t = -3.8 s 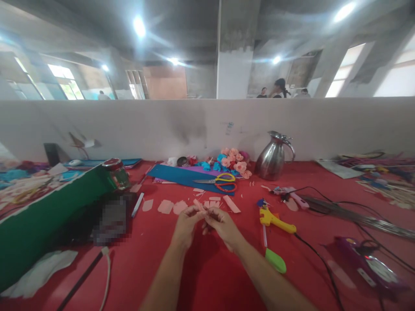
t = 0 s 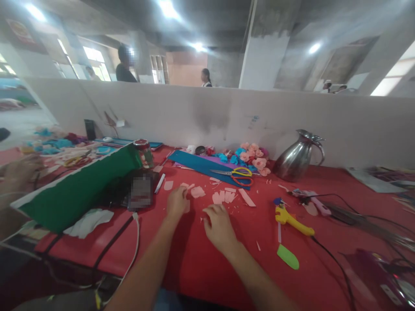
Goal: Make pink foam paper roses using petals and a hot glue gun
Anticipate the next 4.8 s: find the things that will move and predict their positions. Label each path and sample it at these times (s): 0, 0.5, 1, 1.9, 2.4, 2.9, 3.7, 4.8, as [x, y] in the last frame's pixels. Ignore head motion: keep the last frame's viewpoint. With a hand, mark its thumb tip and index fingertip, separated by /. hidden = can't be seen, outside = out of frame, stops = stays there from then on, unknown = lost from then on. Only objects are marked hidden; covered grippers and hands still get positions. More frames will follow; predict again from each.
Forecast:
rolled pink foam rose bud: [189, 187] [186, 187] [200, 191] [214, 203] [208, 197] [199, 185] [182, 185] [222, 189]
bunch of pink foam petals: [224, 196] [224, 196] [224, 196] [228, 221] [225, 224] [226, 220] [227, 222] [235, 222]
left hand: [185, 189]/[188, 192] [187, 193]/[192, 194] [195, 193]/[200, 193] [208, 209]/[210, 211] [208, 203]/[211, 207] [201, 189]/[202, 192] [185, 191]/[187, 196] [235, 194]/[232, 193]
right hand: [208, 217]/[202, 212] [235, 180]/[230, 175] [201, 198]/[198, 192] [222, 197]/[222, 189] [230, 226]/[226, 210] [224, 230]/[216, 218] [215, 231]/[212, 236] [234, 198]/[233, 199]

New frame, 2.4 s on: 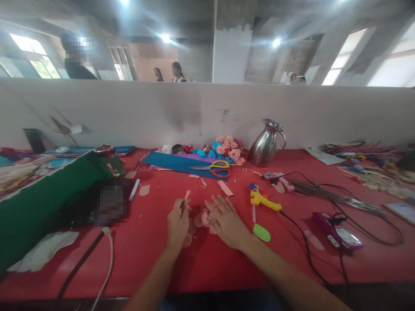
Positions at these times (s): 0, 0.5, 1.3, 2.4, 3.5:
rolled pink foam rose bud: [187, 197] [176, 187] [155, 190] [199, 187] [182, 198]
rounded pink foam petal: [177, 194] [177, 194] [177, 194] hidden [187, 207]
bunch of pink foam petals: [206, 219] [206, 215] [207, 217] [214, 216] [210, 218]
left hand: [187, 203]/[191, 206] [178, 191]/[180, 193] [159, 196]/[162, 201] [211, 190]/[209, 189] [189, 204]/[188, 204]
right hand: [210, 221]/[206, 206] [204, 226]/[197, 216] [196, 229]/[194, 234] [211, 193]/[210, 195] [206, 213]/[201, 212]

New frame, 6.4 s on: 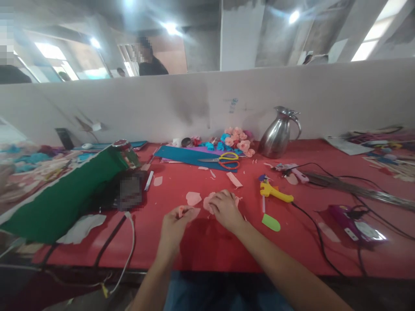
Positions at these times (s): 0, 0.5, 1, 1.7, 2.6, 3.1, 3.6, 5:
yellow hot glue gun: [272, 192] [272, 192] [272, 192] [267, 188] [233, 180] stops
rolled pink foam rose bud: [180, 212] [142, 193] [211, 193] [209, 174] [212, 178] stops
pink foam petal: [193, 213] [206, 204] [219, 197] [215, 179] stops
left hand: [193, 210]/[193, 211] [173, 184]/[174, 183] [224, 195]/[224, 198] [214, 177]/[215, 178] [213, 183]/[217, 183] stops
right hand: [212, 203]/[208, 206] [213, 199]/[215, 203] [224, 204]/[223, 203] [275, 197]/[271, 185] [231, 185]/[229, 187] [230, 186]/[228, 185] stops

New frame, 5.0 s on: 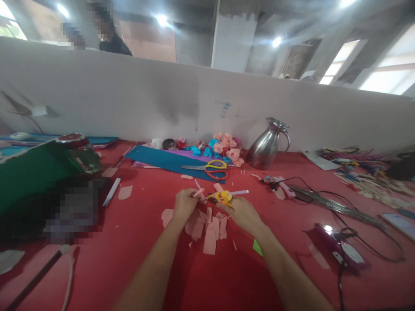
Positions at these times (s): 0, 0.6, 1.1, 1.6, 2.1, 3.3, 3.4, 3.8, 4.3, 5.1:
yellow hot glue gun: [223, 198] [226, 204] [253, 197] [272, 203] stops
rolled pink foam rose bud: [198, 193] [196, 193] [189, 185] [215, 207] [216, 205] [206, 187] [210, 188] [212, 197] [213, 194] [214, 192]
pink foam petal: [201, 198] [201, 198] [199, 187] [212, 192] [216, 197] [225, 186] [224, 187] [220, 190] stops
left hand: [198, 197]/[204, 199] [197, 197]/[201, 199] [196, 185]/[194, 182] [203, 209]/[218, 190] [206, 205]/[214, 195] [209, 197]/[205, 196] [212, 198]/[207, 197] [214, 202]/[208, 201] [214, 202]/[209, 197] [215, 202]/[210, 197]
right hand: [218, 203]/[219, 198] [227, 209]/[230, 206] [264, 206]/[255, 192] [214, 207]/[211, 201] [215, 206]/[213, 207] [230, 181]/[227, 182] [229, 181]/[226, 183] [224, 183]/[219, 185] stops

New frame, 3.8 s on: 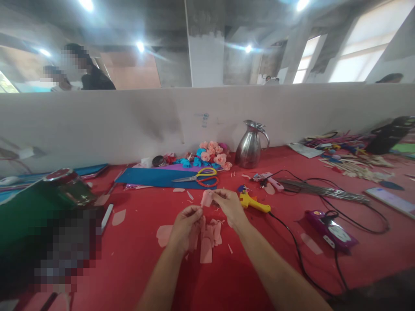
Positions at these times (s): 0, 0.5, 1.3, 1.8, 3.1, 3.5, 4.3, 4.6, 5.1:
rolled pink foam rose bud: [202, 206] [202, 204] [203, 202] [203, 203] [198, 202] [199, 202] [200, 199] [201, 199] [192, 198]
pink foam petal: [207, 199] [207, 199] [207, 199] [206, 200] [200, 198] [200, 197] [202, 195] [203, 195] [193, 192]
left hand: [204, 211]/[199, 211] [204, 212]/[199, 207] [204, 211]/[200, 207] [205, 210]/[201, 208] [201, 208]/[197, 206] [200, 208]/[198, 205] [200, 207]/[201, 203] [202, 206]/[202, 203] [198, 205]/[193, 202]
right hand: [210, 191]/[207, 194] [209, 192]/[207, 195] [209, 193]/[206, 196] [209, 196]/[206, 198] [201, 205]/[199, 204] [200, 205]/[200, 205] [201, 203]/[200, 203] [203, 203]/[202, 203] [200, 206]/[198, 205]

